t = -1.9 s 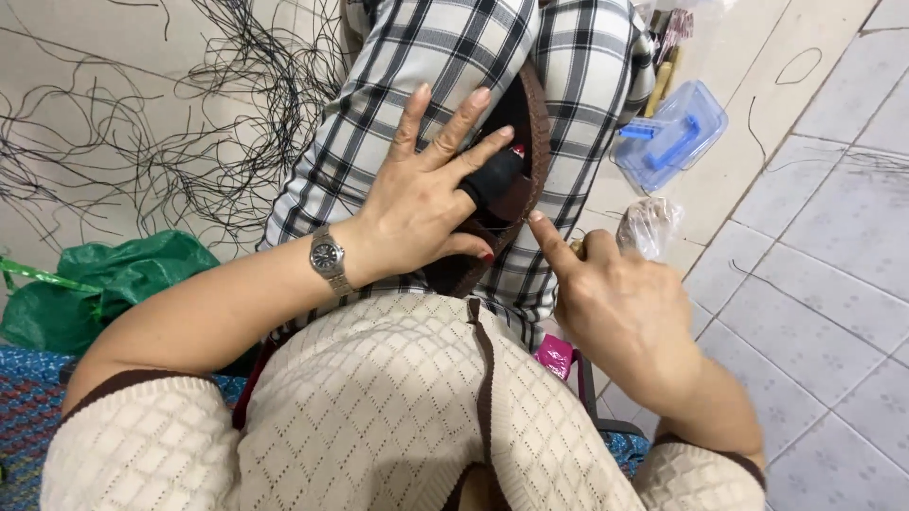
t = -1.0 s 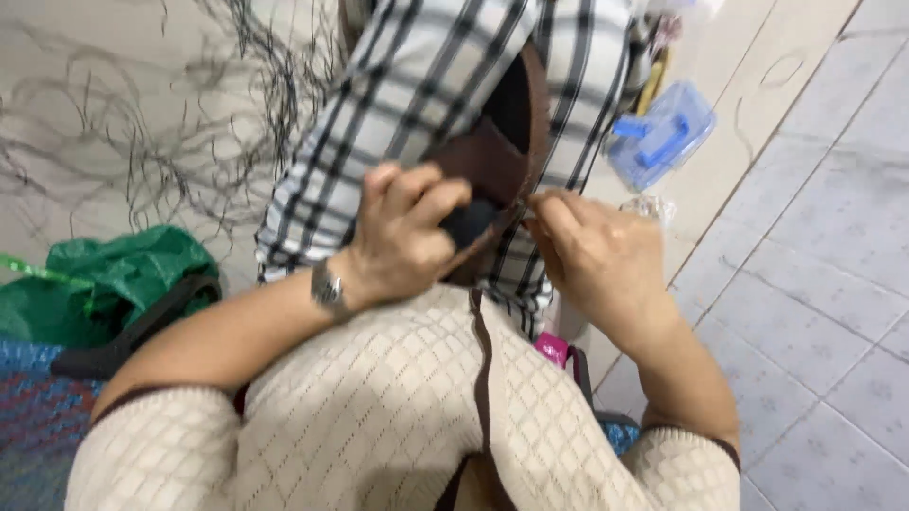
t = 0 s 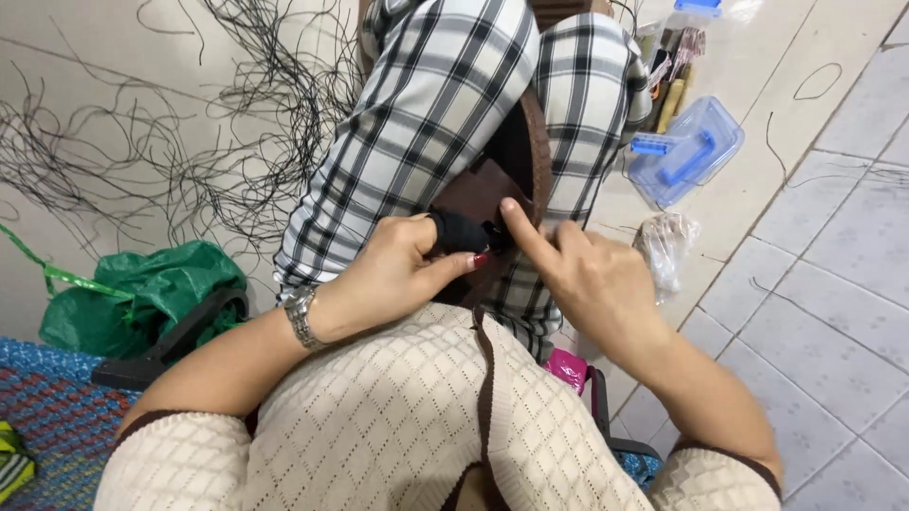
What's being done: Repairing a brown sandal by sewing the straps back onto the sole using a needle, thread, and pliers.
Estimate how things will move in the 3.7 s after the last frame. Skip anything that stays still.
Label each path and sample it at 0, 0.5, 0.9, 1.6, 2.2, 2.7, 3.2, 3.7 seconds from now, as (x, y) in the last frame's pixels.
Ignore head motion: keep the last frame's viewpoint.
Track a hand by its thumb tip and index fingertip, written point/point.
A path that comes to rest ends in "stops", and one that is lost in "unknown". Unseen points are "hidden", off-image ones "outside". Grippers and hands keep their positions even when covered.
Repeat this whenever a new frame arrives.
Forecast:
brown slide sandal: (494, 185) (511, 181) (506, 177) (507, 187) (507, 187) (507, 187) (507, 187) (522, 188)
wooden-handled sewing awl: (547, 238) (595, 282) (589, 279) (584, 312) (887, 356) (587, 257) (596, 248) (601, 297)
black sewing thread: (490, 238) (540, 249) (534, 259) (520, 268) (463, 210) (529, 237) (548, 223) hidden
left hand: (468, 265)/(476, 248) (494, 250)/(486, 245) (505, 228)/(489, 226) (499, 237)/(494, 230) (266, 141)/(234, 90) (474, 289)/(495, 253) (383, 264)/(364, 272) (471, 272)/(459, 270)
right hand: (555, 234)/(509, 204) (558, 283)/(559, 268) (540, 283)/(546, 278) (564, 317)/(540, 299) outside (545, 234)/(549, 238) (571, 224)/(582, 213) (524, 271)/(566, 213)

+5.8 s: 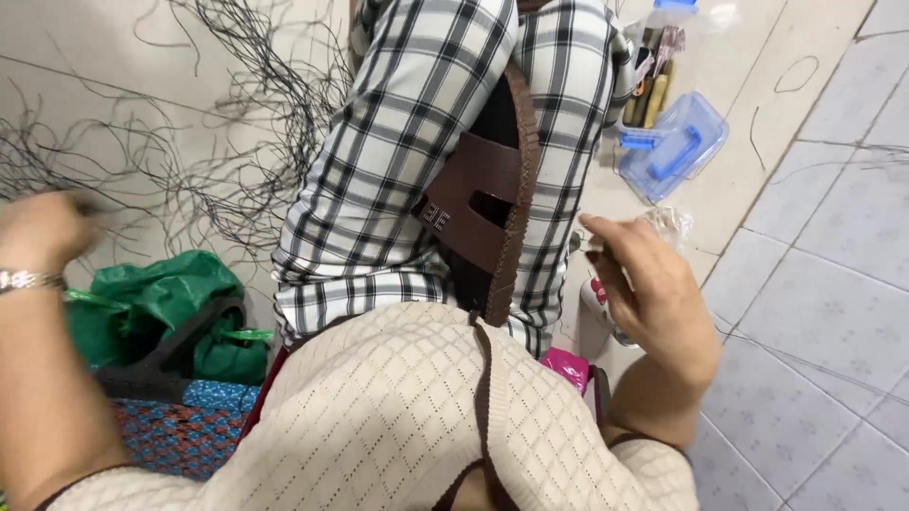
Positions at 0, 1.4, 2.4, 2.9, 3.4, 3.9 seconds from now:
brown slide sandal: (483, 199) (492, 227) (468, 202) stops
wooden-handled sewing awl: (594, 244) (580, 232) (531, 211) (523, 218) (526, 213) (529, 209)
left hand: (91, 234)/(85, 226) (523, 185)/(499, 185) (368, 325)/(388, 300) (430, 270)/(432, 278) (453, 259)/(445, 252) (452, 261)/(448, 241)
right hand: (593, 257)/(588, 214) (583, 241)/(537, 191) (547, 209)/(550, 199) (539, 208)/(524, 191) (607, 216)/(585, 228) (558, 209)/(528, 191)

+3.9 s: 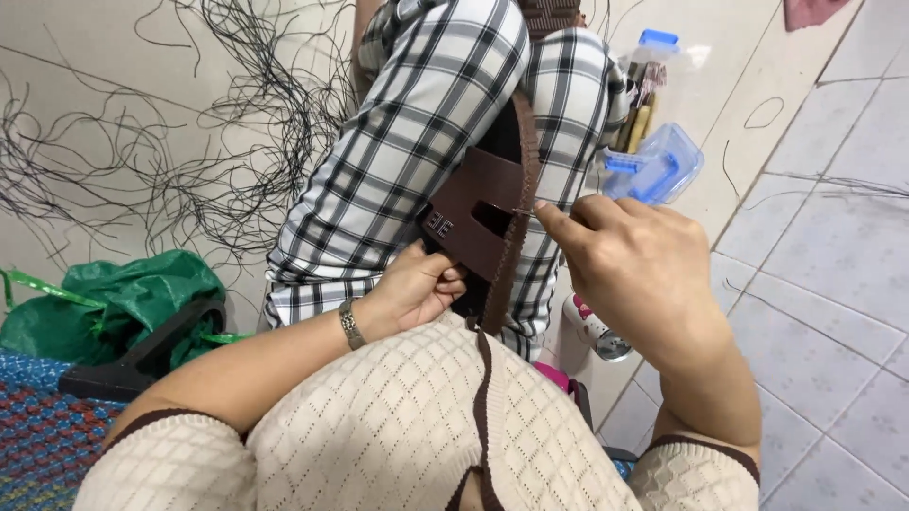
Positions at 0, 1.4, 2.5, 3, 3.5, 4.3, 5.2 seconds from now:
brown slide sandal: (486, 213) (480, 208) (487, 214) (487, 214) (487, 214) (487, 214) (505, 206)
wooden-handled sewing awl: (547, 217) (520, 193) (609, 279) (887, 358) (576, 252) (567, 238) (560, 150)
black sewing thread: hidden hidden (415, 241) (347, 228) (528, 242) hidden hidden
left hand: (455, 267)/(453, 247) (459, 254)/(455, 242) (396, 247)/(389, 224) (201, 225)/(187, 216) (409, 261)/(390, 272) (396, 318)/(355, 340) (431, 212)/(400, 190)
right hand: (576, 219)/(547, 200) (552, 201)/(558, 229) (592, 273)/(580, 257) outside/(905, 331) (541, 242)/(543, 222) (526, 214)/(531, 231) (554, 144)/(556, 90)

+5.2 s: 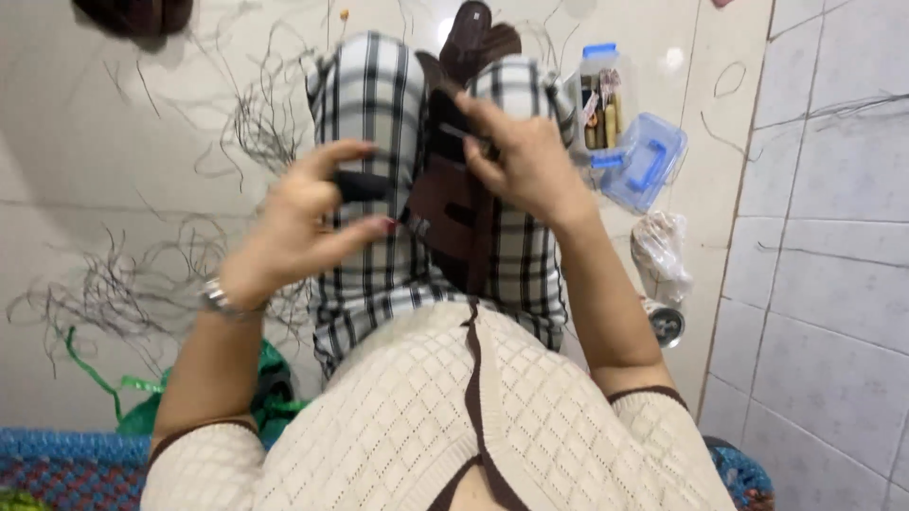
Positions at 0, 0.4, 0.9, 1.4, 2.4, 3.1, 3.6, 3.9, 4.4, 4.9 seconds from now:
brown slide sandal: (454, 206) (468, 229) (443, 181) (443, 181) (437, 224) (434, 219) (429, 206) (448, 168) (465, 150) (463, 162)
wooden-handled sewing awl: (480, 143) (496, 181) (581, 258) (617, 240) (521, 257) (504, 252) (481, 240) (492, 236) (497, 238) (494, 232)
left hand: (383, 224)/(356, 214) (422, 250)/(407, 219) (356, 131)/(390, 123) unknown
right hand: (475, 140)/(456, 96) (484, 187)/(479, 141) (578, 267)/(578, 255) (609, 249)/(600, 231) (519, 267)/(485, 218) (503, 259)/(482, 218) (476, 235)/(482, 221) (482, 240)/(488, 220) (477, 246)/(492, 215) (481, 242)/(493, 211)

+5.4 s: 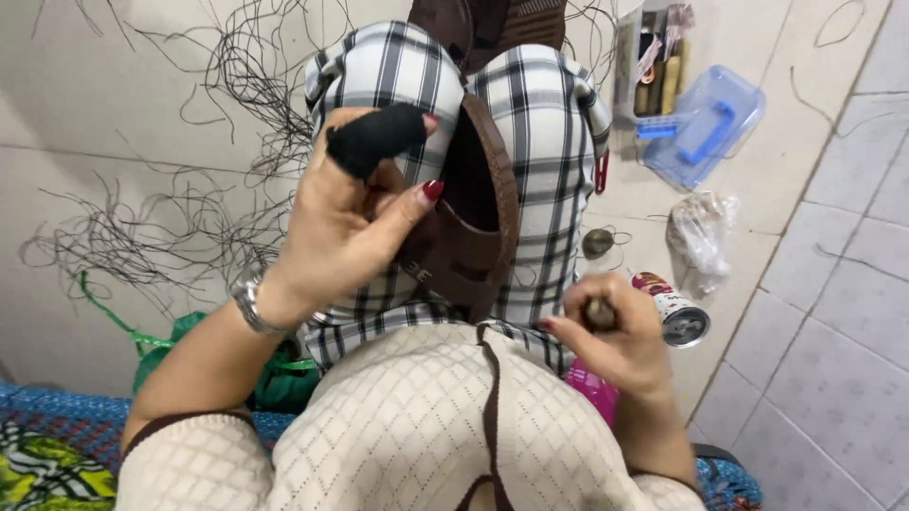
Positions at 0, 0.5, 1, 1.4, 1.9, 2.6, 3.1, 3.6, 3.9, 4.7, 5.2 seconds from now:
brown slide sandal: (469, 224) (469, 224) (469, 224) (469, 224) (469, 224) (469, 249) (467, 243) (494, 181) (483, 214) (470, 220) (470, 220)
wooden-handled sewing awl: (596, 312) (578, 289) (575, 288) (572, 287) (563, 268) (560, 305) (518, 280) (519, 283) (517, 283) (562, 286) (553, 278)
black sewing thread: (525, 277) (525, 264) (378, 164) (452, 218) hidden hidden hidden hidden (490, 210) stops
left hand: (433, 194)/(425, 123) (443, 228)/(461, 200) (208, 103)/(169, 64) (411, 254)/(358, 261) (427, 195)/(396, 204) (499, 193)/(475, 159) (480, 201)/(454, 158) (452, 239)/(474, 237) (467, 206)/(436, 209) (456, 191)/(464, 172) (454, 211)/(451, 193)
right hand: (545, 320)/(559, 296) (555, 276)/(546, 265) outside (533, 262)/(536, 266) (542, 278)/(535, 250) (559, 316)/(532, 252) (508, 286)/(527, 251) (505, 283)/(518, 255) (499, 281)/(515, 259) (533, 279)/(555, 257) (532, 280)/(534, 272)

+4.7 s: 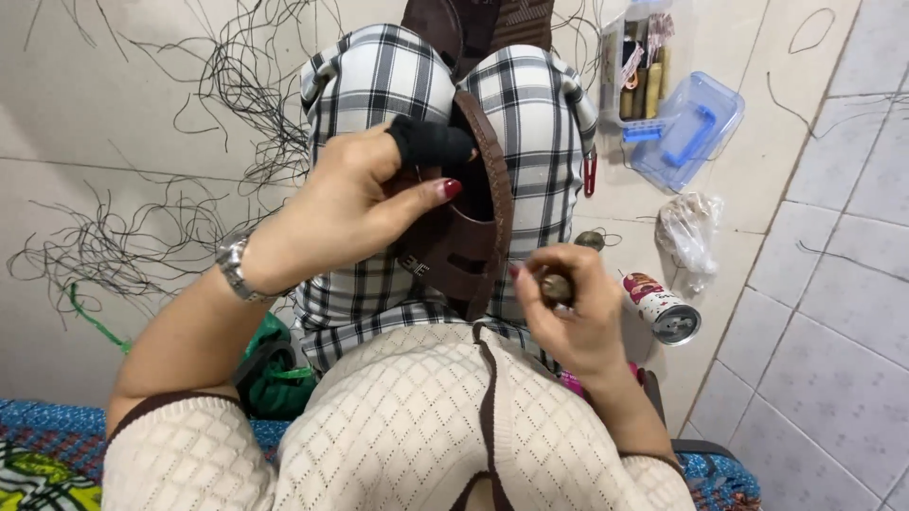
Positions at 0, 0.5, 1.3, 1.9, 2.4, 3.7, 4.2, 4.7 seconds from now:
brown slide sandal: (462, 227) (462, 227) (462, 227) (462, 227) (462, 227) (455, 244) (446, 235) (462, 204)
wooden-handled sewing awl: (552, 285) (544, 278) (823, 287) (554, 295) (558, 264) (546, 287) (500, 254) (504, 255)
black sewing thread: (480, 213) (478, 215) (430, 191) (412, 175) (394, 159) (348, 78) hidden hidden
left hand: (444, 191)/(451, 172) (442, 212)/(439, 194) (328, 164)/(336, 178) (450, 165)/(476, 182) (390, 104)/(324, 102) (496, 198)/(474, 158) (488, 181)/(457, 147) (428, 200)/(391, 195)
right hand: (524, 280)/(545, 257) (523, 280)/(524, 272) (751, 254)/(782, 222) (514, 266)/(517, 272) (545, 268)/(511, 231) (548, 294)/(522, 249) (499, 265)/(500, 236) (504, 258)/(506, 235)

